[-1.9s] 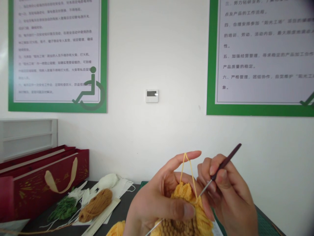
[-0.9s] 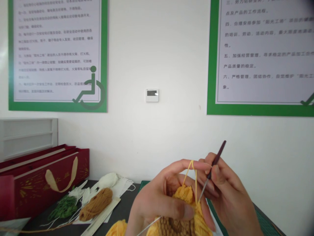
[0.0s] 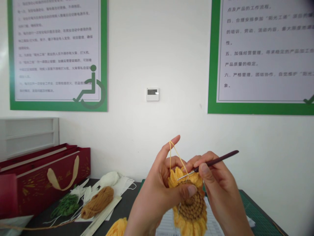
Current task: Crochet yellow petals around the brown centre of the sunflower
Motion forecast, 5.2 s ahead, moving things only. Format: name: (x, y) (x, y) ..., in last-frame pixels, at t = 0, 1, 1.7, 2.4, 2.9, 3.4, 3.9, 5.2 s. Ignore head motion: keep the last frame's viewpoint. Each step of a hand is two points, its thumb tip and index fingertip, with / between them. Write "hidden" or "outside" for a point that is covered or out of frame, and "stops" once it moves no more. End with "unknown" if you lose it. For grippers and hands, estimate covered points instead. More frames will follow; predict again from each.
crocheted sunflower: (190, 202) (193, 206) (193, 207) (193, 199) (186, 190) (187, 194) (188, 194) (190, 196)
crochet hook with dark purple handle: (210, 164) (217, 161) (249, 173) (217, 204) (228, 187) (239, 172) (242, 175) (218, 169)
left hand: (204, 191)/(177, 137) (193, 185)/(183, 150) (193, 185)/(184, 153) (197, 182)/(179, 145) (194, 173)/(173, 142) (192, 180)/(180, 149) (194, 181)/(185, 153) (193, 171)/(180, 147)
right hand: (201, 165)/(196, 170) (213, 161)/(208, 166) (222, 175)/(216, 176) (205, 186)/(201, 198) unknown

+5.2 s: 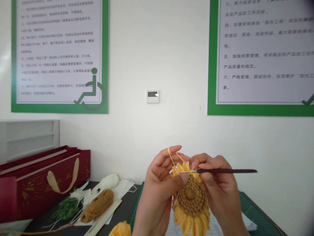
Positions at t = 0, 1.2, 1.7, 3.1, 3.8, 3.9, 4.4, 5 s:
crocheted sunflower: (191, 198) (192, 203) (195, 215) (197, 193) (208, 204) (208, 205) (200, 202) (210, 215)
crochet hook with dark purple handle: (219, 171) (218, 172) (227, 168) (225, 165) (213, 164) (212, 164) (235, 174) (216, 171)
left hand: (194, 173)/(181, 149) (205, 179)/(188, 144) (208, 208)/(207, 167) (198, 189)/(190, 149) (189, 181)/(196, 166) (191, 180)/(195, 164) (190, 177)/(190, 159) (200, 180)/(198, 163)
right hand: (204, 173)/(203, 171) (211, 174)/(208, 173) (225, 170)/(217, 174) (210, 167)/(207, 168) (209, 168)/(203, 171) (209, 168)/(203, 170) (213, 172)/(210, 172) (221, 172)/(211, 174)

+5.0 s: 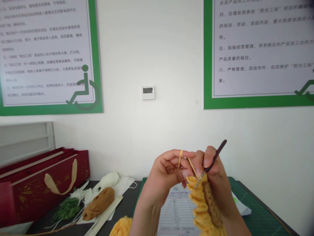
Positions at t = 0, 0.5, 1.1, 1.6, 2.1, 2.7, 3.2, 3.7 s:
crocheted sunflower: (206, 206) (198, 195) (195, 190) (195, 191) (195, 191) (191, 185) (191, 185) (194, 184)
crochet hook with dark purple handle: (211, 163) (218, 161) (217, 156) (214, 153) (251, 167) (237, 194) (210, 188) (218, 192)
left hand: (196, 173)/(194, 157) (184, 162)/(189, 149) (193, 169)/(179, 148) (189, 166)/(180, 148) (190, 166)/(179, 148) (194, 169)/(174, 144) (195, 170)/(176, 143) (195, 176)/(176, 142)
right hand: (216, 164)/(207, 167) (211, 170)/(206, 168) (210, 158)/(205, 160) (212, 153)/(207, 157) (219, 170)/(214, 167) (202, 173)/(203, 176) (200, 178)/(198, 186) (210, 181)/(209, 189)

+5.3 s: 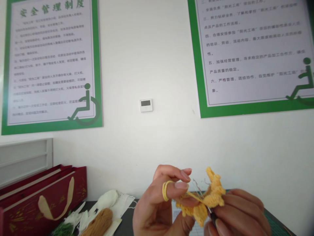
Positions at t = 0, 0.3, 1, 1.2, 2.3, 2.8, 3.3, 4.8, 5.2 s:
crocheted sunflower: (204, 200) (203, 197) (208, 188) (208, 189) (194, 188) (200, 195) (199, 198) (183, 227) outside
crochet hook with dark purple handle: hidden hidden (220, 212) (220, 209) (225, 207) (217, 208) (214, 211) hidden (203, 230)
left hand: (211, 225)/(188, 192) (208, 222)/(191, 197) (206, 200)/(186, 159) (205, 202)/(173, 155) (200, 196)/(164, 149) (210, 211)/(170, 149) (199, 215)/(169, 153) (165, 181)/(163, 166) (167, 195)/(169, 171)

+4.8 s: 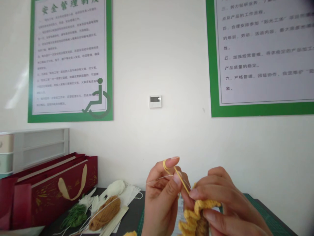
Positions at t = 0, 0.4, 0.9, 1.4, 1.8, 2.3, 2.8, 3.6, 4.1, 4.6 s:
crocheted sunflower: (199, 220) (198, 230) (231, 202) (238, 195) (222, 172) (211, 167) (174, 204) (165, 229) (168, 211) (169, 209)
crochet hook with dark purple handle: hidden (219, 226) (250, 172) (251, 162) (243, 163) (263, 211) outside (203, 235) (205, 234) (202, 233)
ball of yellow yarn: (130, 234) (130, 234) (130, 234) (130, 234) (130, 234) outside outside stops
left hand: (179, 174)/(178, 160) (179, 188)/(181, 166) (156, 188)/(162, 176) (140, 167)/(144, 159) (128, 176)/(131, 171) outside (163, 155)/(170, 163) (150, 136)/(152, 138) (152, 153)/(155, 154) (173, 232)/(167, 222)
right hand: (220, 214)/(214, 223) (209, 212)/(201, 220) (227, 171)/(227, 178) (229, 167)/(230, 173) (227, 160)/(225, 160) (219, 165)/(221, 166) (185, 193)/(180, 198) (175, 211)/(172, 222) (180, 203)/(176, 211) (183, 198)/(178, 206)

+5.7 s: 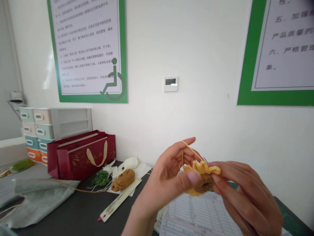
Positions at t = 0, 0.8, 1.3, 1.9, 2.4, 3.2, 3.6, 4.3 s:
crocheted sunflower: (200, 179) (208, 184) (206, 187) (207, 184) (218, 182) (199, 173) (196, 180) (199, 193)
crochet hook with dark purple handle: (227, 197) (241, 203) (240, 210) (222, 193) (240, 190) (276, 183) (272, 177) (243, 166)
left hand: (202, 175)/(199, 141) (231, 187)/(185, 134) (220, 198)/(207, 141) (214, 189)/(191, 133) (232, 190)/(192, 137) (207, 174)/(193, 137) (208, 179)/(195, 139) (208, 177)/(203, 142)
right hand: (219, 179)/(212, 187) (224, 186)/(222, 184) (227, 191)/(218, 195) (215, 183)/(211, 171) unknown

